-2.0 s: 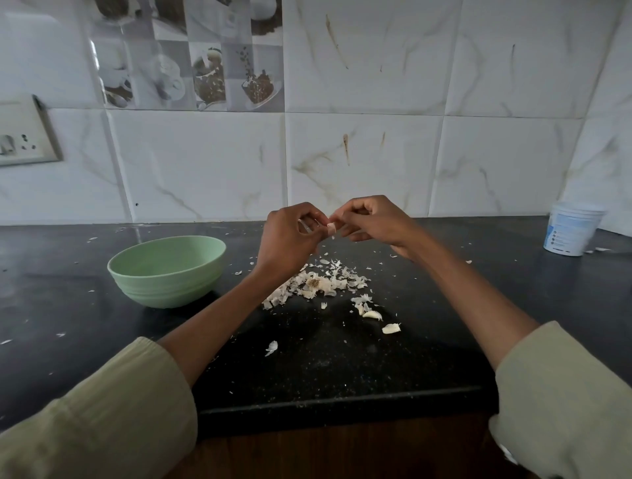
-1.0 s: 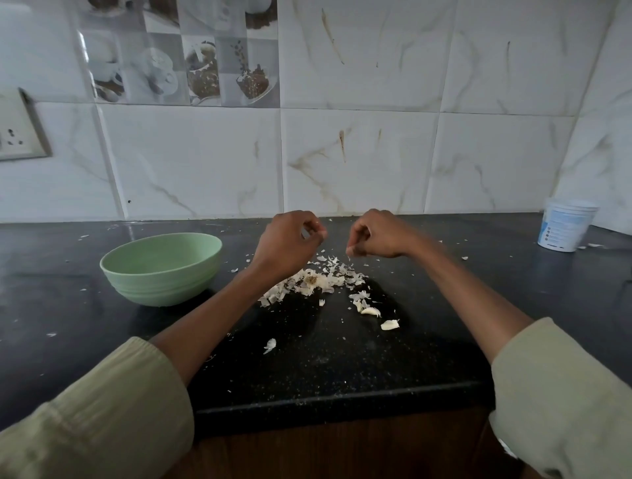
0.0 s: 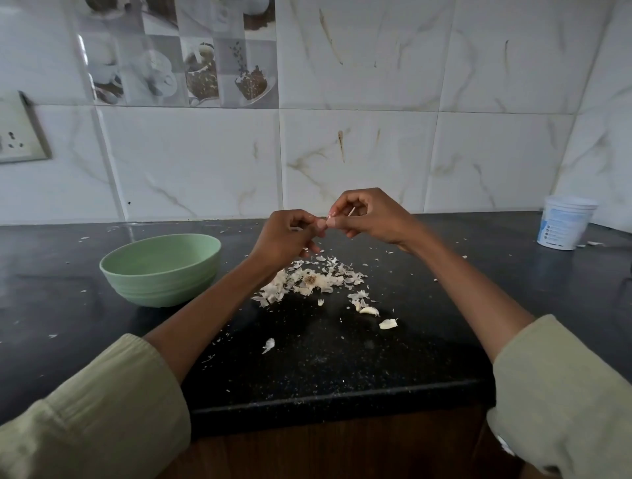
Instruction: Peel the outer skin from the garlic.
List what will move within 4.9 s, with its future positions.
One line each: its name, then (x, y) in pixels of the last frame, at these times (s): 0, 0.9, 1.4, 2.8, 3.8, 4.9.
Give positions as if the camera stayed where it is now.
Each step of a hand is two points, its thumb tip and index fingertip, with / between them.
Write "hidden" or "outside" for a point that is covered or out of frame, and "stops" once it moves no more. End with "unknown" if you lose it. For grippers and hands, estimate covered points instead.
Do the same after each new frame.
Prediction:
small garlic clove: (325, 222) (323, 246) (323, 249) (320, 221) (321, 217) (321, 212)
left hand: (323, 224)/(319, 228) (325, 247)/(329, 240) (325, 247)/(328, 248) (316, 225)/(316, 227) (320, 214)/(316, 216) (321, 220)/(317, 215)
right hand: (330, 222)/(334, 218) (355, 256)/(356, 255) (347, 257)/(348, 256) (326, 220)/(322, 220) (330, 219)/(328, 215) (324, 214)/(330, 209)

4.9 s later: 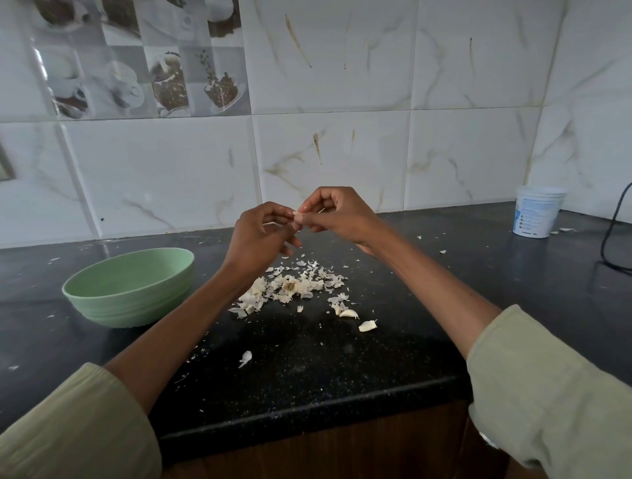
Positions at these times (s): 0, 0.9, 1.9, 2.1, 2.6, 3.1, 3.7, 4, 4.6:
left hand: (297, 225)/(292, 220) (297, 230)/(300, 233) (290, 230)/(294, 229) (291, 231)/(295, 230) (291, 229)/(295, 229) (283, 216)/(283, 215) (289, 219)/(288, 215) (287, 211)/(289, 219) (283, 205)/(290, 230)
right hand: (299, 219)/(305, 214) (304, 223)/(305, 213) (296, 228)/(306, 209) (297, 229)/(306, 211) (295, 223)/(305, 211) (306, 223)/(305, 219) (296, 215)/(301, 225) (294, 213)/(302, 230) (289, 203)/(287, 229)

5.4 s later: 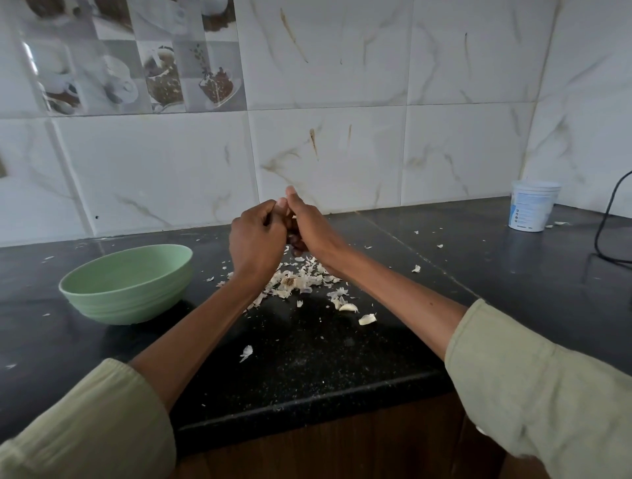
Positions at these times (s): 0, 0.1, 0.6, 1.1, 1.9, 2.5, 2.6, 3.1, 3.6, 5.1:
small garlic clove: hidden hidden hidden hidden hidden (293, 219) (291, 221) (273, 226) hidden (280, 216)
left hand: (279, 199)/(286, 226) (278, 198)/(286, 226) (278, 199)/(284, 229) (275, 204)/(282, 233) (272, 210)/(280, 233) (287, 215)/(287, 218) (284, 223)/(286, 218) (264, 224)/(274, 226) (277, 213)/(284, 249) (268, 214)/(276, 215)
right hand: (289, 191)/(278, 229) (286, 194)/(271, 229) (291, 201)/(282, 233) (288, 210)/(275, 232) (286, 203)/(278, 227) (299, 202)/(302, 216) (299, 210)/(304, 219) (303, 215)/(298, 230) (286, 257)/(289, 256) (290, 200)/(286, 218)

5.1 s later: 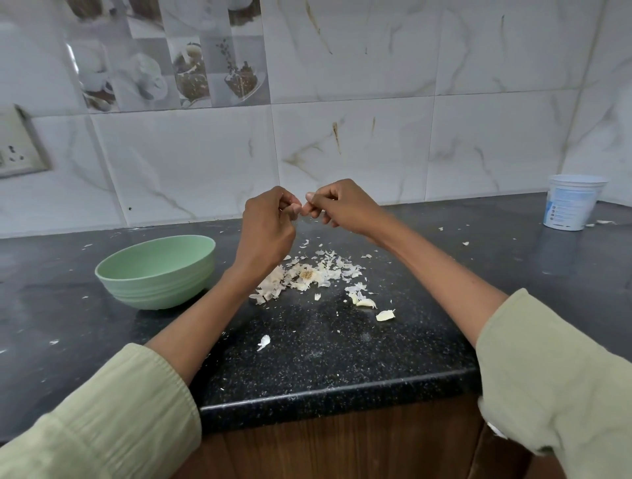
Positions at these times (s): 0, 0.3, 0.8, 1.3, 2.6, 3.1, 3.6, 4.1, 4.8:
small garlic clove: (366, 302) (366, 302) (366, 302) (366, 302) (361, 275) (327, 238) (324, 219) (324, 222) (324, 246)
left hand: (288, 207)/(296, 209) (279, 210)/(293, 216) (294, 198)/(297, 219) (236, 189)/(209, 221) (300, 249)/(312, 250) (330, 230)/(325, 242) (321, 222)/(322, 224) (318, 226)/(320, 230) (324, 245)/(324, 245)
right hand: (310, 194)/(307, 212) (304, 202)/(300, 218) (302, 228)/(298, 223) (308, 231)/(305, 231) (357, 276)/(353, 276) (332, 244)/(334, 233) (332, 222)/(330, 215) (334, 227)/(334, 220) (352, 257)/(355, 252)

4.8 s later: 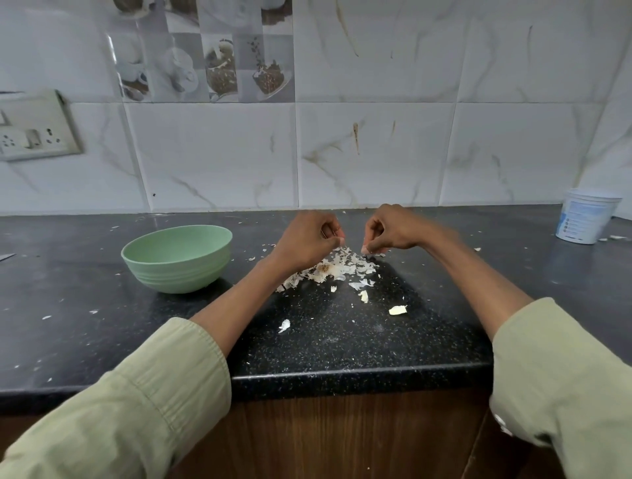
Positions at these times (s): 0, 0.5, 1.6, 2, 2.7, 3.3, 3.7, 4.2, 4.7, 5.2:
small garlic clove: (341, 242) (339, 236) (344, 228) (338, 217) (338, 212) (340, 215) (337, 215) (335, 215) (336, 212) (331, 219)
left hand: (341, 241)/(340, 241) (341, 235)/(338, 240) (345, 228)/(338, 231) (340, 218)/(333, 216) (336, 212)/(332, 216) (326, 229)/(340, 224) (336, 213)/(333, 224) (332, 218)/(335, 228) (328, 212)/(329, 224) (321, 210)/(327, 224)
right hand: (366, 254)/(369, 250) (365, 252)/(369, 250) (354, 227)/(354, 224) (348, 219)/(348, 213) (346, 218)/(344, 212) (348, 214)/(345, 207) (341, 221)/(341, 210) (336, 222)/(347, 209) (346, 215)/(346, 205) (329, 230)/(332, 220)

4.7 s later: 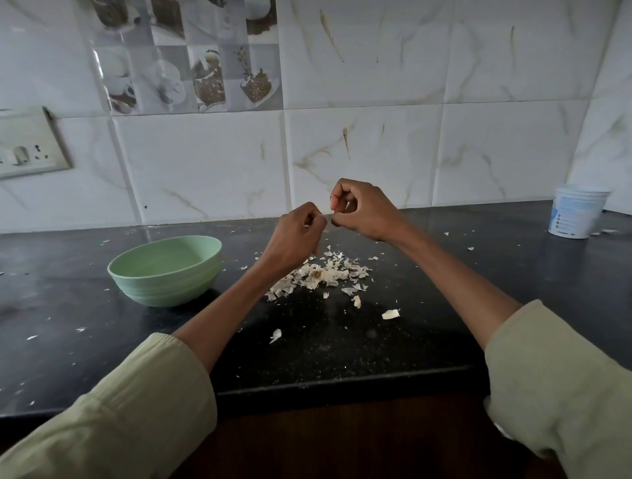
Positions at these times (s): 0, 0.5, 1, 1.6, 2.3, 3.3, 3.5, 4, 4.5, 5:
small garlic clove: (327, 217) (322, 224) (312, 211) (307, 210) hidden hidden hidden hidden (332, 206) (323, 206)
left hand: (318, 218)/(319, 229) (311, 216)/(317, 230) (311, 198)/(306, 228) (302, 201)/(311, 201) (295, 192)/(302, 207) (287, 183)/(323, 207) (298, 190)/(328, 215) (337, 212)/(325, 194) (335, 211)/(325, 203) (317, 204)/(320, 204)
right hand: (336, 220)/(336, 210) (319, 236)/(322, 226) (300, 233)/(320, 227) (309, 217)/(318, 216) (298, 226)/(314, 217) (319, 221)/(323, 223) (330, 207)/(329, 222) (338, 206)/(333, 215) (331, 187)/(322, 195) (323, 190)/(320, 214)

